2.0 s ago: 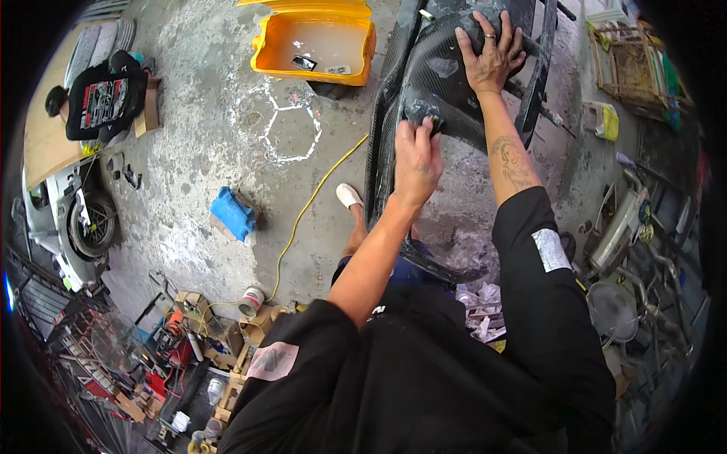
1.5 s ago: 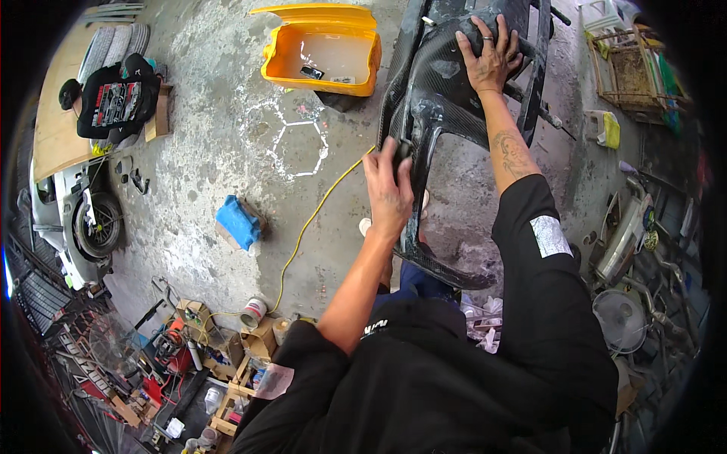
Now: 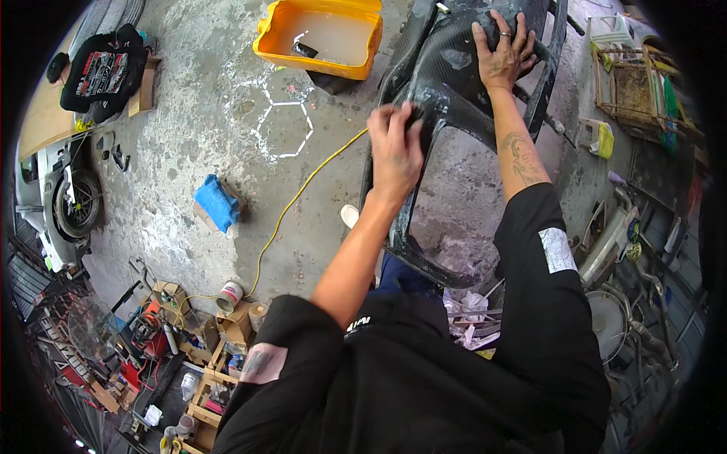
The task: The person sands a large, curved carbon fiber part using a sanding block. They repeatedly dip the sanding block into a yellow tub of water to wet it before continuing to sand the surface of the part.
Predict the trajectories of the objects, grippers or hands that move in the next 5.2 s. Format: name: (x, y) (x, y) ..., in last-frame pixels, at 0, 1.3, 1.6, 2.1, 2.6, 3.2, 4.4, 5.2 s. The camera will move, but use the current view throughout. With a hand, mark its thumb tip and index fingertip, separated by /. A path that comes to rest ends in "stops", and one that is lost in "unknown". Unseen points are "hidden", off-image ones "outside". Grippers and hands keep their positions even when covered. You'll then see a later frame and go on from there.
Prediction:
small dark sanding block: (407, 115) (421, 161) (423, 159) (416, 100) (322, 70) hidden (418, 121) (432, 123)
left hand: (415, 126)/(410, 105) (426, 176)/(433, 157) (430, 167)/(434, 146) (425, 107)/(424, 90) (330, 70)/(325, 64) (340, 53)/(341, 53) (422, 141)/(448, 136) (439, 137)/(442, 120)
right hand: (469, 29)/(491, 12) (475, 29)/(497, 14) (476, 29)/(498, 14) (472, 25)/(495, 11) (482, 41)/(504, 23) (479, 44)/(498, 18) (470, 24)/(492, 11) (474, 26)/(497, 12)

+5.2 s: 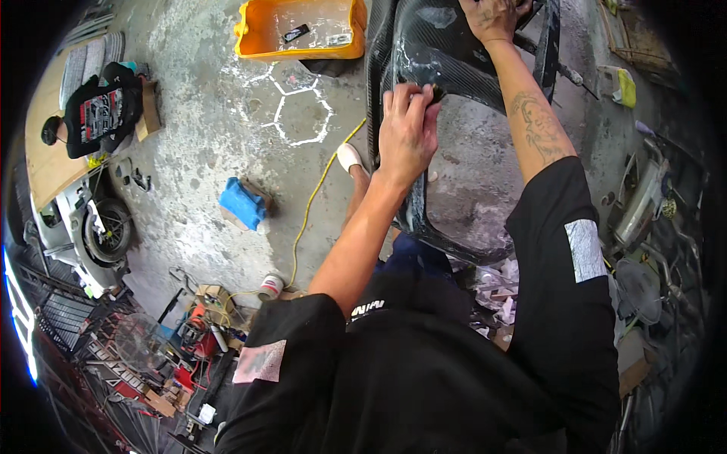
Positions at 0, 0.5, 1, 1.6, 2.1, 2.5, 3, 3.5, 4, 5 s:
small dark sanding block: (423, 96) (420, 120) (420, 103) (394, 73) (405, 106) (398, 78) (423, 97) (363, 68) (431, 87) (399, 63)
left hand: (434, 110)/(432, 91) (433, 132)/(433, 113) (433, 117)/(436, 99) (409, 86)/(413, 65) (423, 123)/(445, 97) (412, 94)/(422, 73) (422, 116)/(452, 109) (375, 84)/(405, 73) (431, 109)/(454, 89) (405, 78)/(413, 56)

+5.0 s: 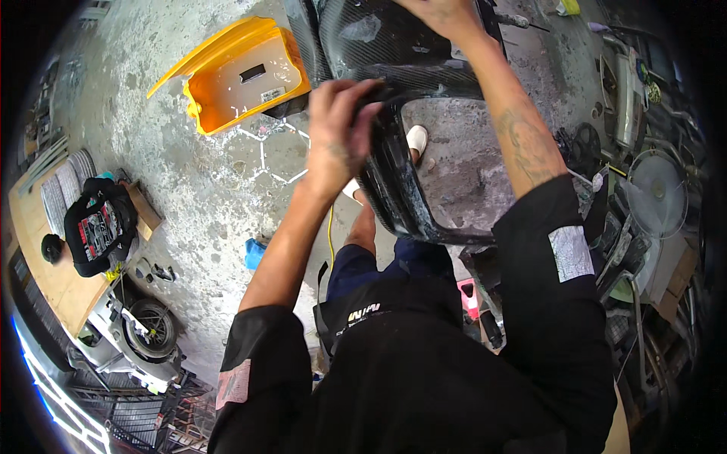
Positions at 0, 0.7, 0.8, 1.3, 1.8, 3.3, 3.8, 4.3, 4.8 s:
small dark sanding block: (361, 93) (421, 96) (404, 91) (387, 95) (392, 75) (389, 116) (400, 171) (301, 260) (265, 266)
left hand: (372, 105)/(371, 81) (421, 112)/(452, 97) (405, 109)/(436, 92) (389, 111)/(419, 90) (408, 87)/(416, 64) (397, 128)/(406, 109) (412, 178)/(417, 162) (306, 260)/(303, 257) (270, 264)/(267, 263)
right hand: outside (476, 32)/(500, 15) (481, 31)/(506, 15) (474, 24)/(501, 13) (470, 20)/(486, 10) (475, 21)/(496, 5) (473, 19)/(490, 10) (495, 49)/(526, 30) (449, 288)/(449, 285)

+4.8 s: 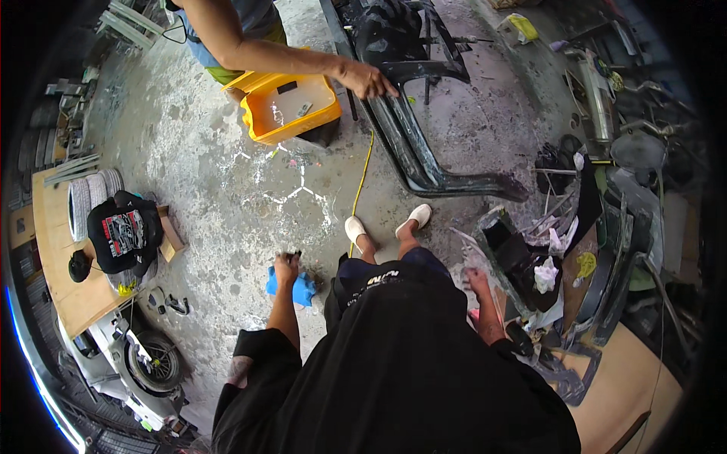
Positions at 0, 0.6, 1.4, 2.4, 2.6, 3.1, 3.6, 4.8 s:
small dark sanding block: (291, 258) (286, 265) (265, 268) (283, 253) (284, 260) (282, 259) (317, 275) (321, 280)
left hand: (297, 255)/(293, 256) (293, 262)/(288, 262) (272, 266)/(267, 266) (290, 252)/(285, 251) (292, 259)/(288, 259) (289, 258)/(284, 258) (322, 271)/(318, 274) (330, 275)/(325, 278)
right hand: (465, 268)/(465, 269) (454, 246)/(454, 245) (426, 175)/(453, 148) (449, 261)/(450, 259) (447, 261)/(450, 263) (450, 223)/(451, 221) (453, 167)/(453, 164) (476, 181)/(461, 151)

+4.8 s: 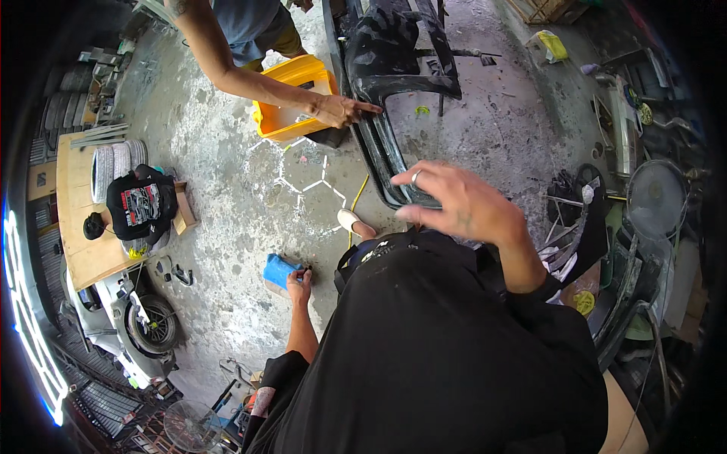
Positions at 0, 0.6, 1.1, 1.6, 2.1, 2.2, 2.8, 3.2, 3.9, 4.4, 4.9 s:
small dark sanding block: (301, 274) (302, 284) (306, 284) (304, 281) (307, 286) (308, 287) (300, 278) (283, 166) (315, 107) (366, 105) (354, 141)
left hand: (309, 270)/(305, 272) (310, 278)/(305, 280) (315, 278)/(310, 281) (313, 274)/(308, 276) (317, 280)/(311, 282) (317, 281)/(311, 283) (308, 273)/(303, 275) (289, 164)/(285, 162) (319, 107)/(318, 107) (369, 116)/(371, 102) (362, 141)/(352, 132)
right hand: (405, 214)/(403, 181) (360, 393)/(332, 348) (418, 210)/(414, 181) (428, 218)/(414, 197) (406, 215)/(398, 185) (400, 205)/(394, 173) (387, 122)/(387, 93) (377, 57)/(408, 32) (375, 69)/(411, 40) (362, 56)/(398, 32) unknown

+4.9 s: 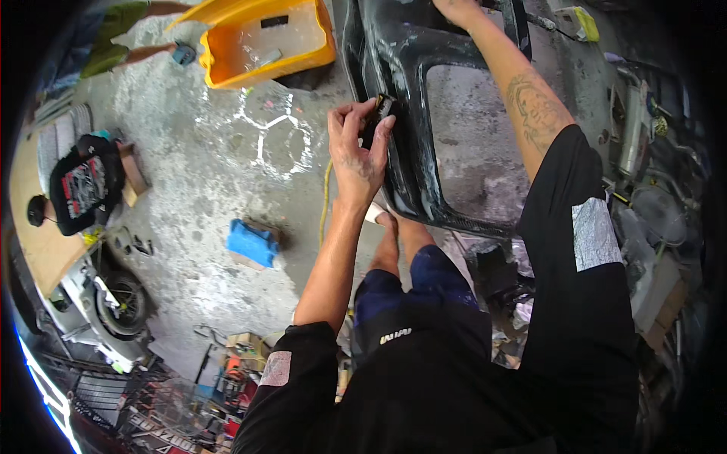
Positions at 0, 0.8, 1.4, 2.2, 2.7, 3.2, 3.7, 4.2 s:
small dark sanding block: (375, 119) (405, 140) (386, 168) (371, 182) (470, 147) (468, 143) (401, 90) (414, 105)
left hand: (389, 121)/(373, 102) (419, 138)/(399, 125) (397, 169)/(367, 145) (382, 181)/(366, 169) (481, 155)/(420, 94) (475, 149)/(406, 92) (415, 94)/(400, 82) (426, 108)/(413, 96)

